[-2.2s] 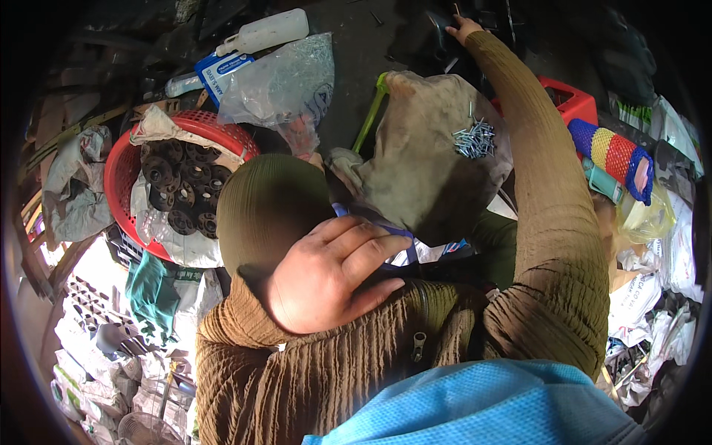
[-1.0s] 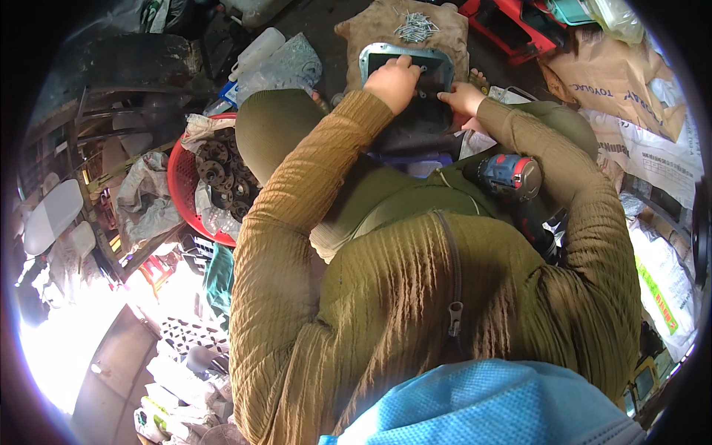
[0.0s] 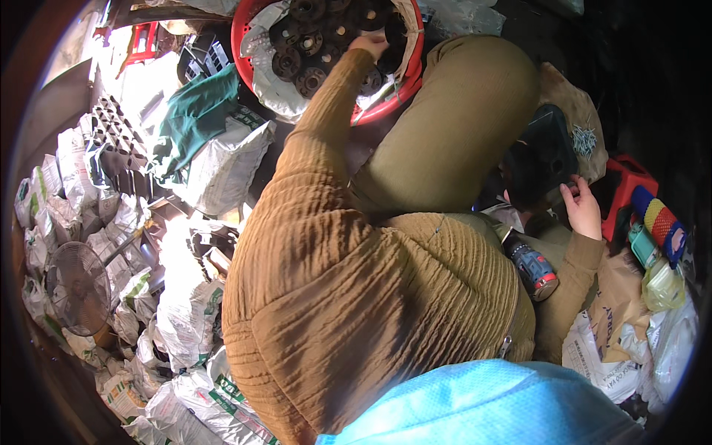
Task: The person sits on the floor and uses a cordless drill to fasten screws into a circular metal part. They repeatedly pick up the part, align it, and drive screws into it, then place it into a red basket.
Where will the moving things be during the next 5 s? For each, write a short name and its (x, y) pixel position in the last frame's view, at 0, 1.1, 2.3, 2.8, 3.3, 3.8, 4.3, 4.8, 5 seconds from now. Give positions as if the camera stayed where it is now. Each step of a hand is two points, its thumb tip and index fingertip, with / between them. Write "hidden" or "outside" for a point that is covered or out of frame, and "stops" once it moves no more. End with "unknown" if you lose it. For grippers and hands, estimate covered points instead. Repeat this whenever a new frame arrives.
black round flange with holes: hidden (560, 188) (554, 165) stops
left hand: (387, 46)/(381, 38) (540, 159)/(546, 141) (544, 138)/(543, 129) (543, 136)/(541, 126) (545, 137)/(542, 128) (542, 137)/(540, 127) (569, 116)/(571, 111) (576, 121)/(574, 118) (589, 120)/(586, 116)
right hand: (564, 186)/(571, 178) (563, 189)/(558, 178) (555, 169)/(554, 162) (554, 169)/(553, 161) (556, 170)/(554, 163) (555, 169)/(553, 163) (612, 205)/(612, 190) (508, 302)/(523, 289) (524, 287)/(538, 272)

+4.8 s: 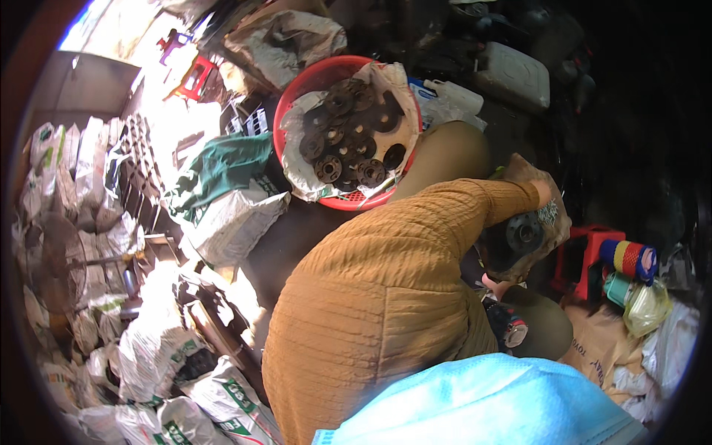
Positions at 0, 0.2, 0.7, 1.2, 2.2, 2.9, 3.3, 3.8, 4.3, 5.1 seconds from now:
blue and red cordless drill: (504, 323) (504, 323) (541, 317) (591, 305) (567, 317) (587, 291) (576, 290) (576, 288) (579, 292) (580, 271)
small silver screw: hidden hidden hidden hidden (565, 219) (551, 235) hidden hidden hidden hidden
left hand: (542, 201)/(541, 200) (552, 196)/(550, 194) (543, 210)/(540, 209) (572, 222)/(571, 218) (560, 204)/(566, 209) (517, 258)/(542, 213) (514, 255)/(537, 217) (513, 254)/(537, 217) (522, 257)/(550, 219) (523, 257)/(542, 217)
right hand: (490, 365)/(503, 351) (504, 348)/(516, 333) (526, 319)/(536, 302) (546, 346)/(564, 316) (534, 329)/(552, 300) (568, 307)/(567, 289) (561, 303)/(557, 310) (563, 303)/(561, 306) (564, 308)/(561, 293) (575, 297)/(566, 280)

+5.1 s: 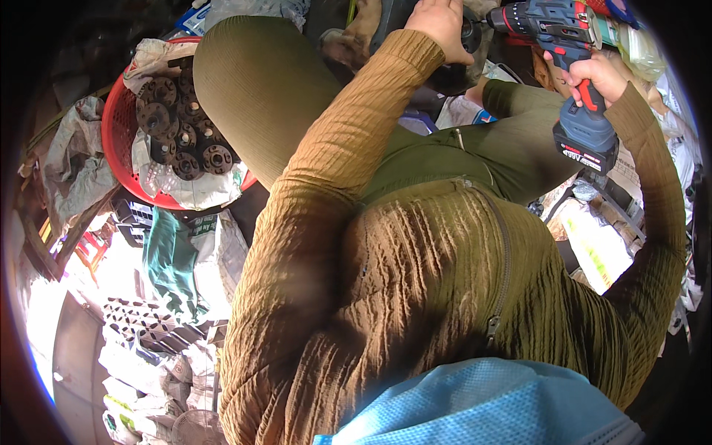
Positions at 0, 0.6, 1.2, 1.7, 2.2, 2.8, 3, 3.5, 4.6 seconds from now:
blue and red cordless drill: (565, 47) (558, 49) (557, 49) (546, 44) (544, 52) (577, 189) (581, 190) (600, 194) (606, 144)
small silver screw: hidden hidden hidden hidden hidden hidden hidden outside (498, 28)
left hand: (471, 55)/outside (458, 58)/outside (453, 59)/outside (453, 60)/outside (452, 54)/outside outside outside outside (485, 31)/(499, 21)
right hand: (576, 78)/(548, 57) (561, 76)/(548, 57) (558, 72)/(550, 59) (552, 67)/(538, 52) (541, 76)/(535, 66) (555, 215)/(558, 186) (558, 213)/(562, 189) (574, 221)/(578, 177) (584, 167)/(579, 161)

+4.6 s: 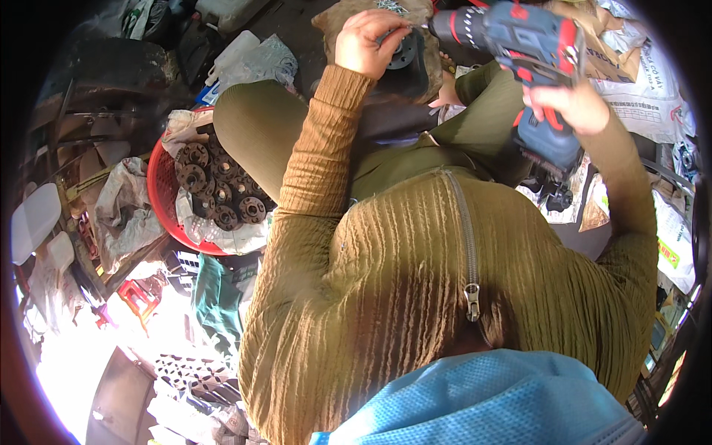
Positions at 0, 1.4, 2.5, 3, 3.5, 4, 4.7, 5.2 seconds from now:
blue and red cordless drill: (534, 61) (446, 8) (435, 15) (554, 97) (560, 102) (550, 92) (531, 66) (487, 45)
small silver screw: hidden hidden hidden hidden outside (431, 33) (413, 34) (405, 55)
left hand: (402, 34)/(406, 21) (401, 75)/(380, 38) (395, 69)/(379, 39) (365, 11)/(361, 5) outside (408, 26)/(421, 32) (367, 35)/(361, 23) (400, 76)/(365, 33)
right hand: (527, 92)/(524, 92) (454, 22)/(453, 20) (439, 33)/(435, 31) (553, 128)/(530, 98) (557, 135)/(537, 104) (539, 126)/(517, 89) (530, 103)/(507, 75) (491, 70)/(496, 75)

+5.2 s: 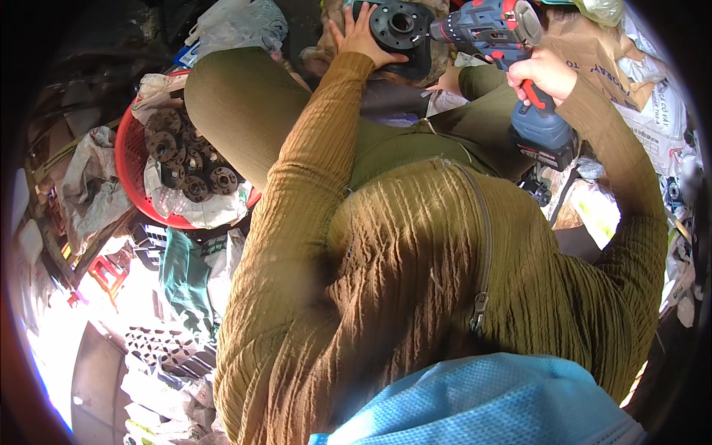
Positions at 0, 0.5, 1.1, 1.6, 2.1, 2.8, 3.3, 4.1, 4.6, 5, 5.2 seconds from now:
blue and red cordless drill: (512, 47) (503, 42) (487, 36) (483, 57) (553, 123) (569, 126) (559, 115) (547, 87) (493, 42) (475, 30) (476, 30)
small silver screw: hidden hidden hidden hidden hidden (415, 2) (449, 19) (432, 17) (392, 35) hidden hidden
left hand: (401, 55)/(372, 4) (412, 48)/(381, 5) (412, 47)/(383, 6) (409, 54)/(383, 7) outside outside (430, 14)/(441, 12) (417, 11)/(424, 14) (408, 54)/(369, 12) (417, 51)/(380, 10) (413, 54)/(379, 10)
right hand: (510, 74)/(513, 79) (506, 67)/(496, 59) (501, 62)/(502, 61) (485, 80)/(474, 63) (548, 156)/(532, 122) (554, 158)/(542, 121) (537, 148)/(533, 126) (537, 127)/(530, 102) (497, 77)/(493, 70) (483, 58)/(479, 54) (485, 57)/(479, 52)

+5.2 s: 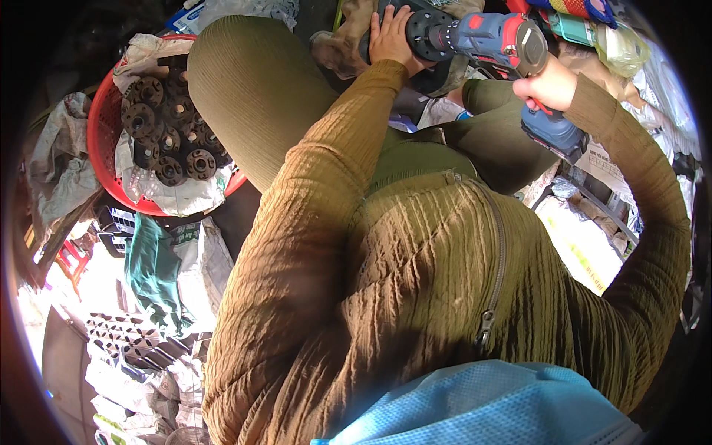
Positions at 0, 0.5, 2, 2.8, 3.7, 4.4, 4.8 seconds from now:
black plastic horn housing: (417, 47) (415, 50) (594, 92) (522, 206) hidden hidden hidden
black round flange with holes: (432, 34) (434, 37) (543, 86) (520, 213) hidden hidden hidden
blue and red cordless drill: (514, 60) (507, 56) (475, 179) stops
left hand: (430, 61)/(409, 9) (430, 64)/(411, 12) (557, 118)/(585, 55) (301, 16)/outside (363, 21)/outside outside (371, 2)/outside
right hand: (516, 88)/(510, 81) (510, 81)/(512, 82) (584, 150)/(589, 120) (521, 201)/(518, 193) (581, 75)/(577, 63) outside outside

